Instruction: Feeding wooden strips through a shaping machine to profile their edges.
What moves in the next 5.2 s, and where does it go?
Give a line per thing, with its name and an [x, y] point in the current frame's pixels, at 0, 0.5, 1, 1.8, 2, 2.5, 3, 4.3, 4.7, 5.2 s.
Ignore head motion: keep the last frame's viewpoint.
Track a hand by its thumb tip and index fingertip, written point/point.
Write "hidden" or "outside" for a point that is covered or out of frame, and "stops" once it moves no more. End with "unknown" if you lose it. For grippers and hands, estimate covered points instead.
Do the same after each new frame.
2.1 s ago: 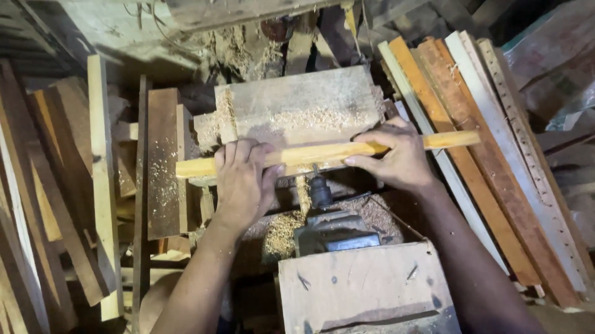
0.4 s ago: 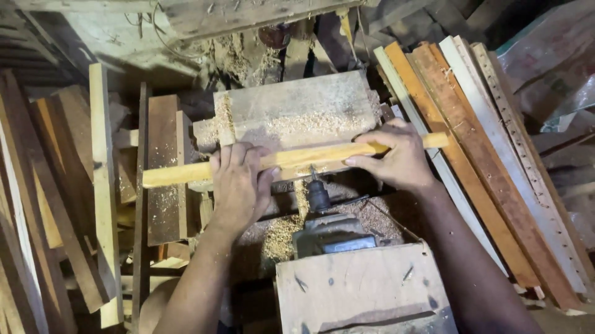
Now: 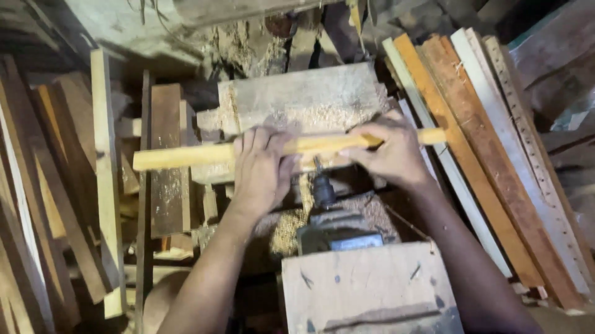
yellow wooden strip: [290, 148] [287, 154] [269, 154] [252, 153] [253, 156] [238, 154] [237, 158] [211, 157] [204, 157] [194, 161]
left hand: [297, 161]/[290, 141] [295, 164]/[286, 148] [278, 163]/[269, 149] [293, 163]/[287, 145] [292, 162]/[287, 149] [275, 162]/[269, 143] [278, 165]/[275, 149] [295, 162]/[291, 146] [290, 160]/[284, 142] [296, 161]/[294, 148]
right hand: [346, 154]/[353, 137] [343, 158]/[353, 141] [354, 157]/[361, 138] [340, 156]/[348, 139] [339, 158]/[347, 142] [350, 155]/[358, 134] [352, 158]/[359, 140] [340, 157]/[344, 140] [341, 152]/[345, 134] [336, 158]/[340, 141]

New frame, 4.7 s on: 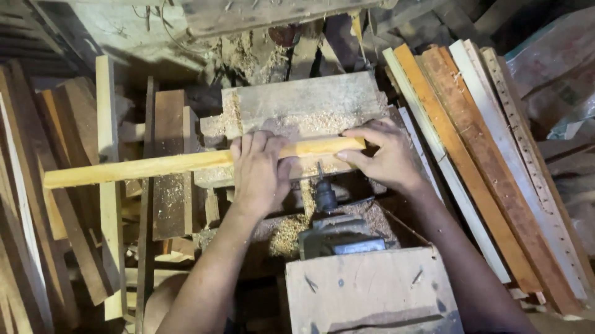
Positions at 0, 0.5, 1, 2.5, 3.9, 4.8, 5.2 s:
yellow wooden strip: [206, 161] [197, 165] [184, 166] [167, 169] [376, 133] [531, 158] [531, 158]
pale yellow wooden strip: [147, 200] [147, 200] [147, 200] [147, 200] [147, 200] [138, 198] [134, 197]
left hand: [291, 163]/[286, 146] [298, 165]/[296, 152] [292, 167]/[294, 150] [299, 166]/[294, 151] [388, 154]/[396, 138] [503, 128]/[483, 120] [188, 204]/[172, 184]
right hand: [342, 156]/[346, 138] [338, 162]/[341, 145] [338, 158]/[336, 141] [330, 162]/[327, 145] [480, 216]/[493, 195] [538, 208]/[561, 191] [352, 191]/[341, 160]

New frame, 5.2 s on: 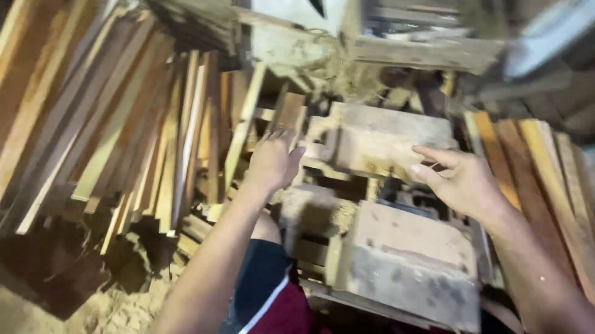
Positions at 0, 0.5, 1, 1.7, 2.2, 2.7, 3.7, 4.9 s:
yellow wooden strip: [561, 195] [561, 195] [561, 195] [561, 195] [561, 195] [561, 195] [574, 228] [513, 202]
pale yellow wooden strip: [272, 135] [255, 155] [254, 139] [367, 140] [449, 163] [476, 172] [472, 171] [481, 178]
orange wooden strip: [509, 190] [509, 190] [509, 190] [509, 190] [509, 190] [509, 190] [518, 208] [492, 201]
reddish-brown wooden strip: [539, 199] [539, 199] [539, 199] [539, 199] [539, 199] [539, 199] [544, 218] [506, 217]
left hand: [302, 148]/[296, 135] [244, 200]/[241, 201] [226, 194]/[224, 200] [257, 145]/[256, 138] [355, 155]/[359, 142] [373, 163]/[379, 152] [372, 166]/[377, 155] [378, 168]/[385, 157]
right hand: [415, 169]/[414, 150] [273, 167]/[263, 150] [247, 172]/[237, 155] [349, 157]/[344, 143] [445, 174]/[446, 156] [416, 171]/[422, 157] [556, 229]/[567, 238] [417, 175]/[423, 162]

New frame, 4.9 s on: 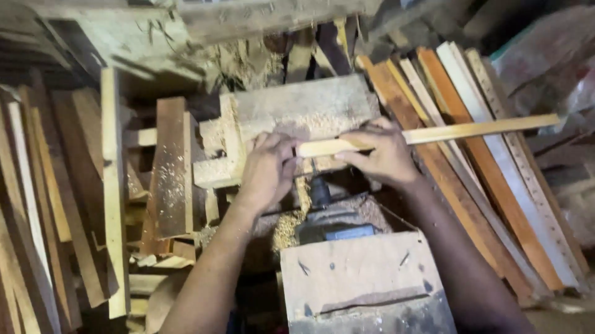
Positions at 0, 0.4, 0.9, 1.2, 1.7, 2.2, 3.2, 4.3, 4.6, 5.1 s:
pale yellow wooden strip: [409, 137] [412, 136] [412, 141] [404, 139] [402, 142] [393, 140] [387, 143] [376, 143] [372, 143] [366, 146]
left hand: [297, 164]/[300, 148] [300, 163]/[302, 149] [303, 165]/[304, 152] [298, 164]/[295, 147] [297, 166]/[294, 155] [285, 166]/[281, 150] [294, 164]/[290, 149] [279, 167]/[276, 154] [296, 163]/[290, 144] [290, 165]/[285, 151]
right hand: [342, 156]/[343, 139] [341, 156]/[346, 140] [344, 158]/[347, 144] [330, 158]/[333, 142] [331, 160]/[332, 145] [351, 159]/[356, 139] [337, 160]/[343, 144] [346, 160]/[353, 143] [337, 156]/[344, 140] [332, 160]/[339, 145]

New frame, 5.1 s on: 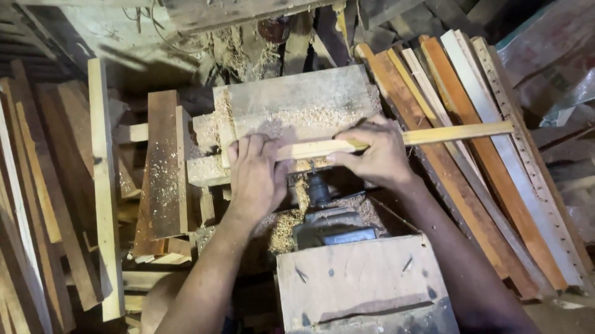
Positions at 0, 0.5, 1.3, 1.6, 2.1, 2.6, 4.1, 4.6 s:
pale yellow wooden strip: [366, 143] [356, 141] [341, 143] [338, 146] [328, 143] [325, 151] [295, 150] [286, 149]
left hand: [286, 163]/[281, 149] [276, 166]/[268, 147] [284, 162]/[279, 144] [283, 164]/[277, 148] [277, 161]/[277, 144] [289, 165]/[285, 153] stops
right hand: [331, 158]/[337, 143] [345, 158]/[351, 138] [336, 155]/[341, 133] [343, 158]/[349, 140] [342, 155]/[348, 135] [342, 159]/[348, 142] [344, 157]/[351, 139] [345, 155]/[351, 136]

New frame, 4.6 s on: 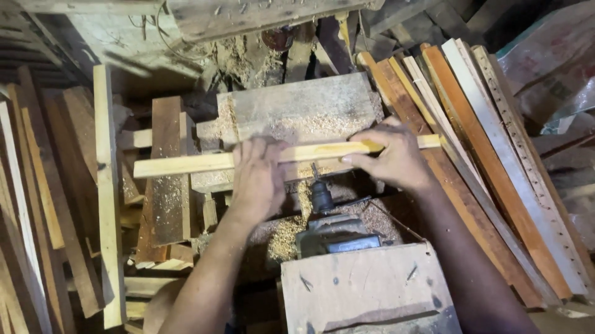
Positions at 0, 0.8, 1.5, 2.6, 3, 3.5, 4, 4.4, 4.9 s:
pale yellow wooden strip: [288, 154] [274, 154] [258, 159] [235, 163] [232, 165] [221, 164] [217, 167] [210, 166] [206, 169]
left hand: [281, 170]/[285, 155] [281, 164]/[283, 151] [287, 167]/[287, 153] [293, 169]/[290, 154] [292, 168]/[291, 157] [293, 169]/[290, 152] [293, 172]/[287, 156] [295, 170]/[292, 153] [290, 168]/[288, 155]
right hand: [348, 160]/[353, 142] [347, 160]/[354, 142] [345, 159]/[352, 141] [341, 163]/[345, 147] [341, 164]/[346, 149] [343, 163]/[347, 147] [343, 166]/[348, 149] [337, 164]/[338, 147] [338, 162]/[342, 145]

